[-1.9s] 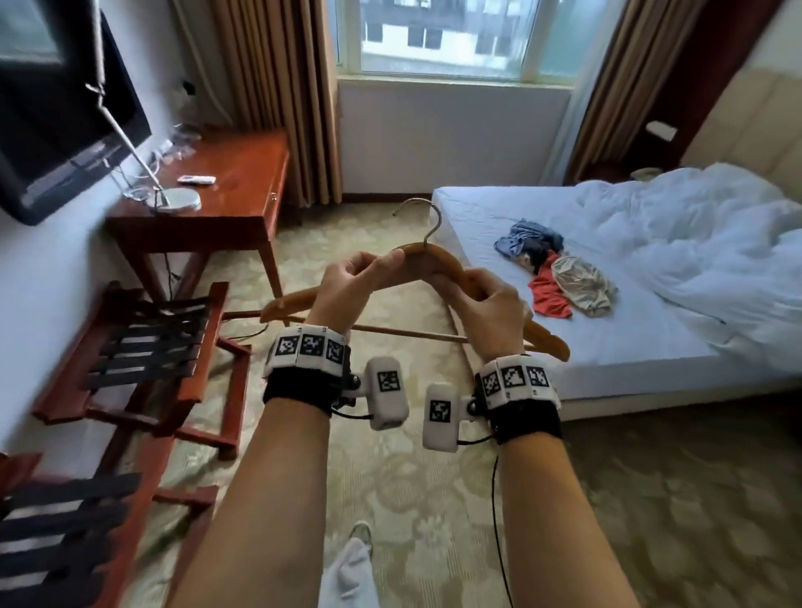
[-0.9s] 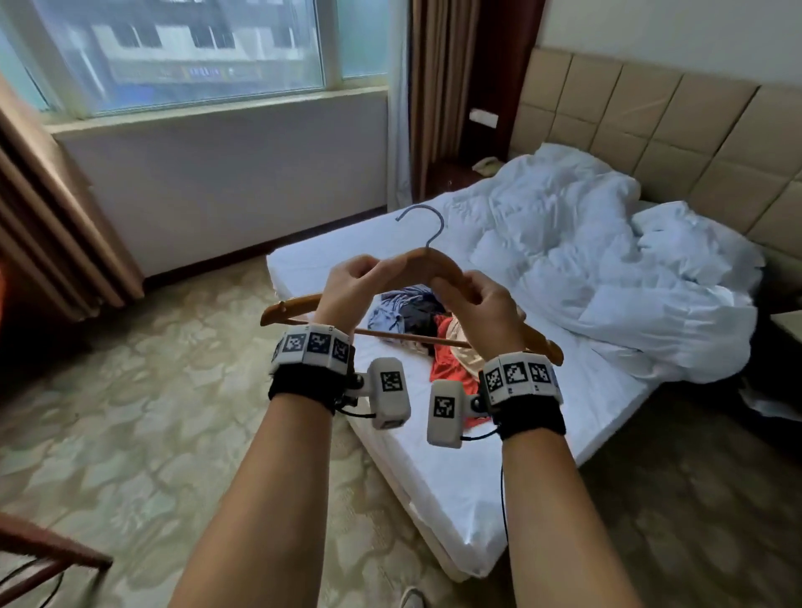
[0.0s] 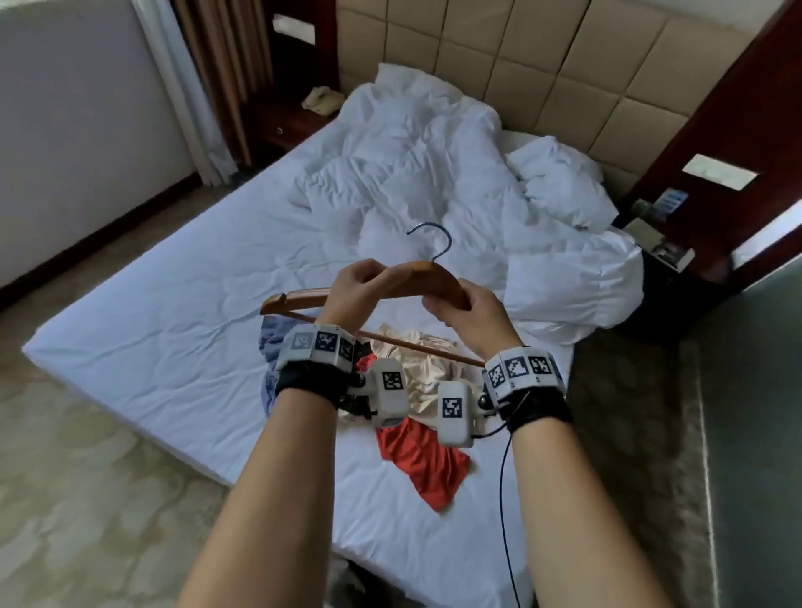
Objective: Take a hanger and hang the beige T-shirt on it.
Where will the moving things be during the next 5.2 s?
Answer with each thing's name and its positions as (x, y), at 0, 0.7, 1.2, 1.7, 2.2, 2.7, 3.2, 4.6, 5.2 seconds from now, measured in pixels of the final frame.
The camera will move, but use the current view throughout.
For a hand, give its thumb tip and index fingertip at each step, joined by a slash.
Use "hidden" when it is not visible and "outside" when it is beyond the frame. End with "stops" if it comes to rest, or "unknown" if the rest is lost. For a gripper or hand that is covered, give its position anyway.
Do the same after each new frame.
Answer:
wooden hanger: (420, 282) (471, 314) (478, 352) (461, 356) (461, 351) (456, 353) (449, 356) (508, 182) (533, 122)
beige T-shirt: (420, 366) (420, 366) (420, 366) (419, 372) (420, 369) (410, 370) (409, 377) (446, 257) (446, 228)
left hand: (404, 269)/(394, 285) (459, 308)/(445, 306) (411, 356)/(405, 361) (405, 361)/(388, 370) (407, 359)/(398, 369) (372, 366)/(369, 379) (385, 364)/(370, 386) (472, 207)/(446, 212) (456, 134)/(443, 144)
right hand: (423, 297)/(430, 298) (470, 326)/(476, 332) (474, 364)/(477, 365) (455, 369)/(458, 365) (451, 362)/(456, 361) (450, 358)/(450, 370) (443, 365)/(445, 367) (489, 209)/(494, 203) (514, 153)/(515, 153)

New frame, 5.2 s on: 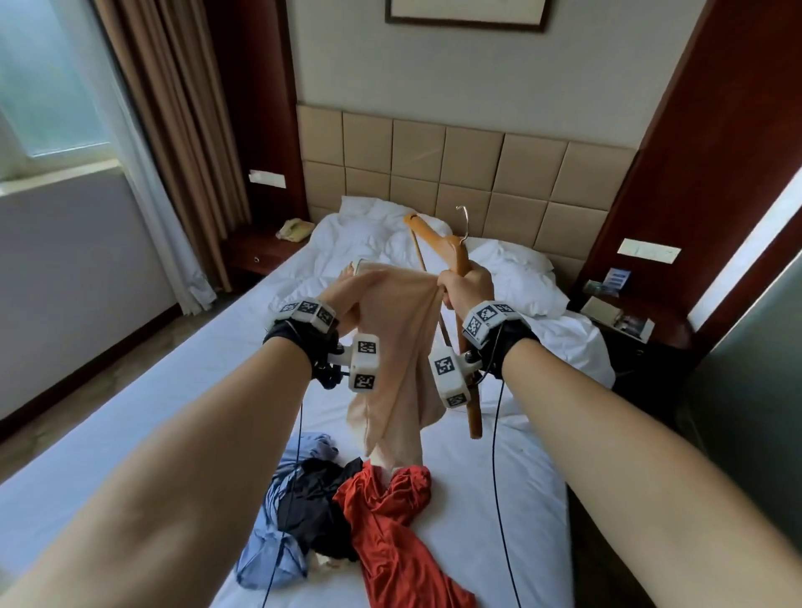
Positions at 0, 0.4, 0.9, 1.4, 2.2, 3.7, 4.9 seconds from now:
wooden hanger: (454, 257) (436, 266) (423, 262) (394, 308) (380, 246) (340, 297) (402, 363)
beige T-shirt: (396, 351) (392, 350) (367, 341) (361, 323) (322, 360) (308, 409) (311, 454)
left hand: (389, 275)/(382, 279) (378, 253)/(375, 262) (340, 266)/(356, 239) (331, 251)/(353, 253) (292, 275)/(295, 280) (310, 339)/(313, 342) (284, 371)/(295, 372)
right hand: (443, 282)/(444, 282) (434, 291)/(433, 294) (407, 283)/(404, 285) (363, 323)/(360, 293) (362, 276)/(375, 273) (336, 321)/(334, 313) (403, 370)/(405, 372)

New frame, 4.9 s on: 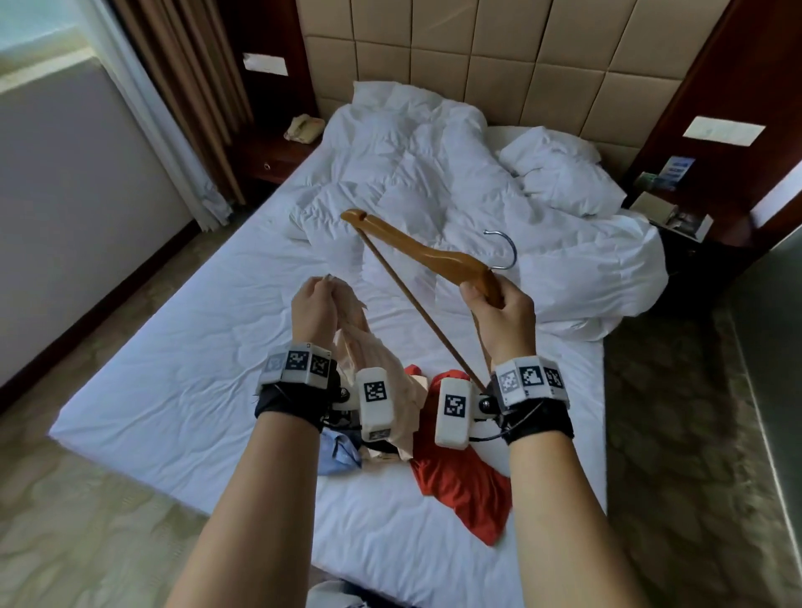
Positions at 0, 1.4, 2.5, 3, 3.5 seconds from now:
wooden hanger: (466, 272) (418, 273) (361, 219) (375, 176) (387, 125)
beige T-shirt: (370, 370) (282, 355) (296, 317) (308, 300) (332, 266)
left hand: (330, 285)/(342, 286) (259, 220)/(265, 230) (337, 199)/(343, 214) (362, 142)/(383, 173) (421, 130)/(370, 149)
right hand: (467, 281)/(469, 282) (446, 251)/(429, 273) (353, 229)/(367, 221) (369, 197)/(374, 178) (382, 163)/(399, 144)

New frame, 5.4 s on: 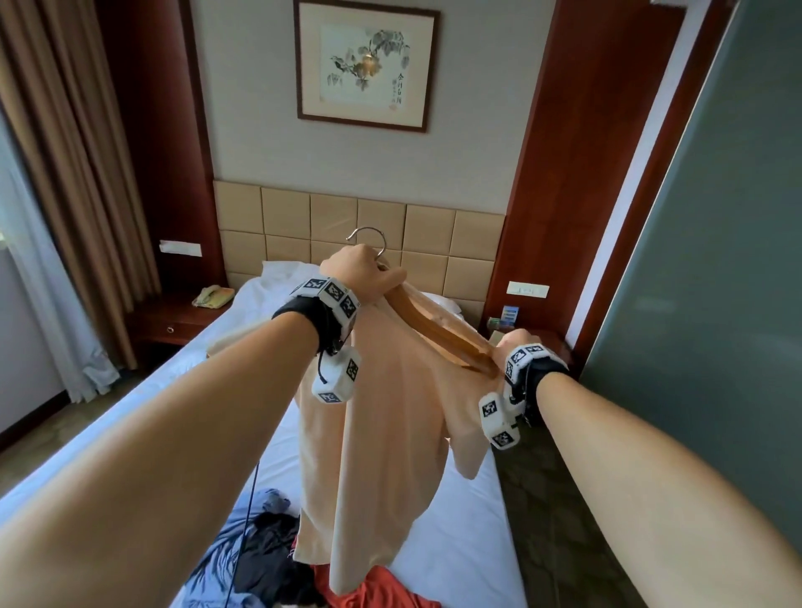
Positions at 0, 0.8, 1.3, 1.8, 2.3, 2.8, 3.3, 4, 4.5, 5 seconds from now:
wooden hanger: (395, 293) (381, 300) (341, 284) (325, 263) (325, 267) (300, 292) (331, 323) (320, 342) (289, 351) (249, 341)
beige T-shirt: (376, 426) (378, 420) (344, 407) (307, 390) (272, 392) (261, 405) (255, 424) (250, 433) (253, 442) (253, 441)
left hand: (396, 271)/(377, 283) (397, 280)/(366, 296) (354, 260)/(321, 278) (303, 241)/(295, 279) (243, 277)/(244, 301) (233, 299)/(234, 320) (203, 333)/(205, 345) (188, 346)/(194, 345) (253, 340)/(259, 340) (254, 330)/(234, 346)
right hand: (491, 350)/(501, 351) (443, 303)/(447, 323) (343, 311)/(346, 289) (358, 296)/(352, 278) (340, 296)/(345, 296) (307, 304)/(321, 305) (330, 338)/(347, 344) (321, 357)/(332, 369) (289, 369)/(307, 372) (323, 365)/(324, 379)

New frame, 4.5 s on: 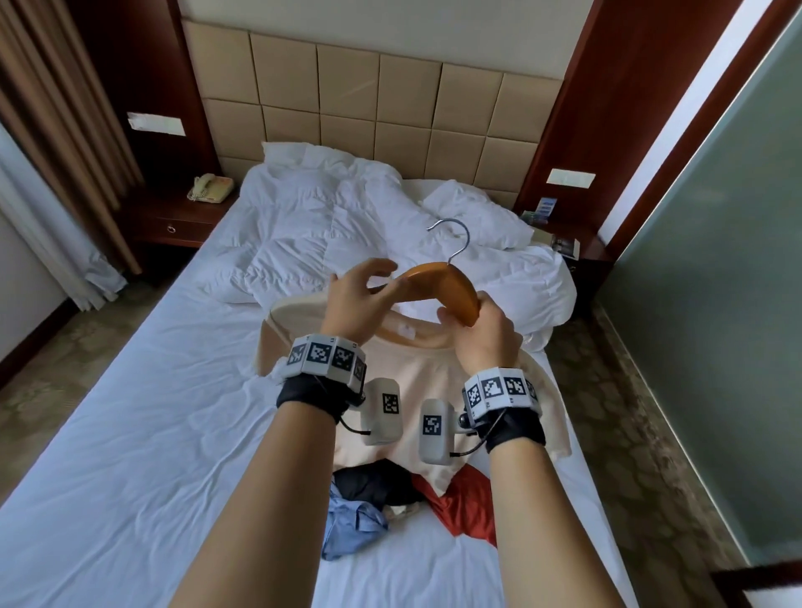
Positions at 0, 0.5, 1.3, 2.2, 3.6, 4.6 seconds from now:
wooden hanger: (435, 282) (398, 274) (402, 273) (471, 292) (579, 293) outside
beige T-shirt: (411, 395) (418, 397) (423, 397) (448, 411) (513, 432) outside
left hand: (406, 274)/(402, 270) (405, 259)/(377, 281) (408, 256)/(383, 278) (471, 279)/(457, 287) (519, 290)/(519, 287) outside
right hand: (442, 307)/(460, 309) (484, 301)/(472, 314) (541, 319)/(523, 335) (488, 324)/(502, 330) (591, 334)/(609, 341) outside

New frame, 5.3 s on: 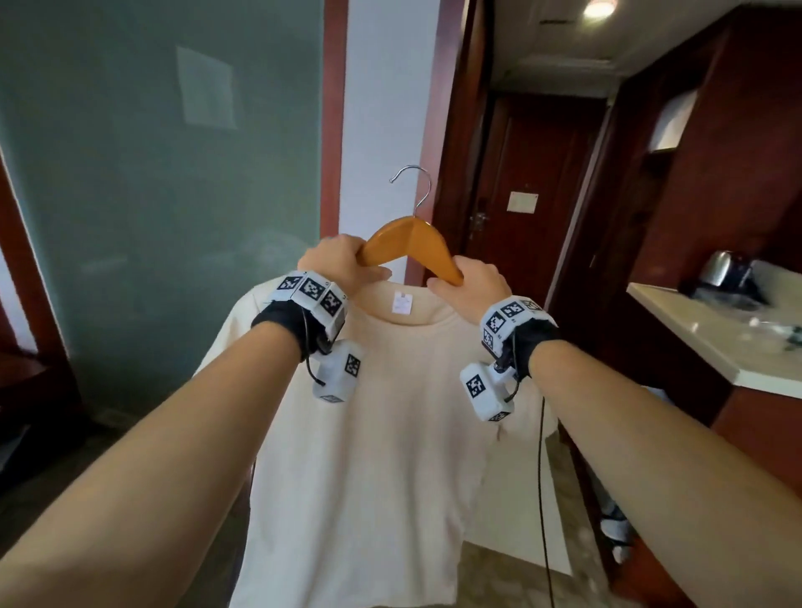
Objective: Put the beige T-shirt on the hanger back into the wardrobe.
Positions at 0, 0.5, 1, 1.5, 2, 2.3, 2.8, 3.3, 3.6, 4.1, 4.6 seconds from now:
wooden hanger: (411, 239) (512, 222) (584, 212) (597, 211) (589, 197) (587, 198) (597, 194) (614, 198) (628, 200) (664, 212) (682, 225)
beige T-shirt: (376, 445) (477, 356) (550, 314) (581, 289) (573, 262) (570, 254) (579, 244) (594, 242) (607, 244) (640, 251) (659, 259)
left hand: (388, 272)/(370, 271) (485, 247)/(492, 233) (581, 223)/(581, 206) (594, 221)/(592, 210) (585, 205)/(585, 196) (584, 205)/(585, 196) (593, 200)/(594, 192) (611, 204)/(612, 196) (625, 206)/(626, 201) (649, 215)/(653, 212) (669, 221)/(671, 222)
right hand: (431, 281)/(447, 291) (520, 250)/(525, 242) (578, 225)/(585, 203) (599, 222)/(605, 207) (592, 206)/(596, 193) (589, 205)/(593, 194) (596, 202)/(601, 194) (609, 205)/(615, 200) (622, 207)/(632, 202) (660, 217)/(669, 214) (679, 229)/(688, 227)

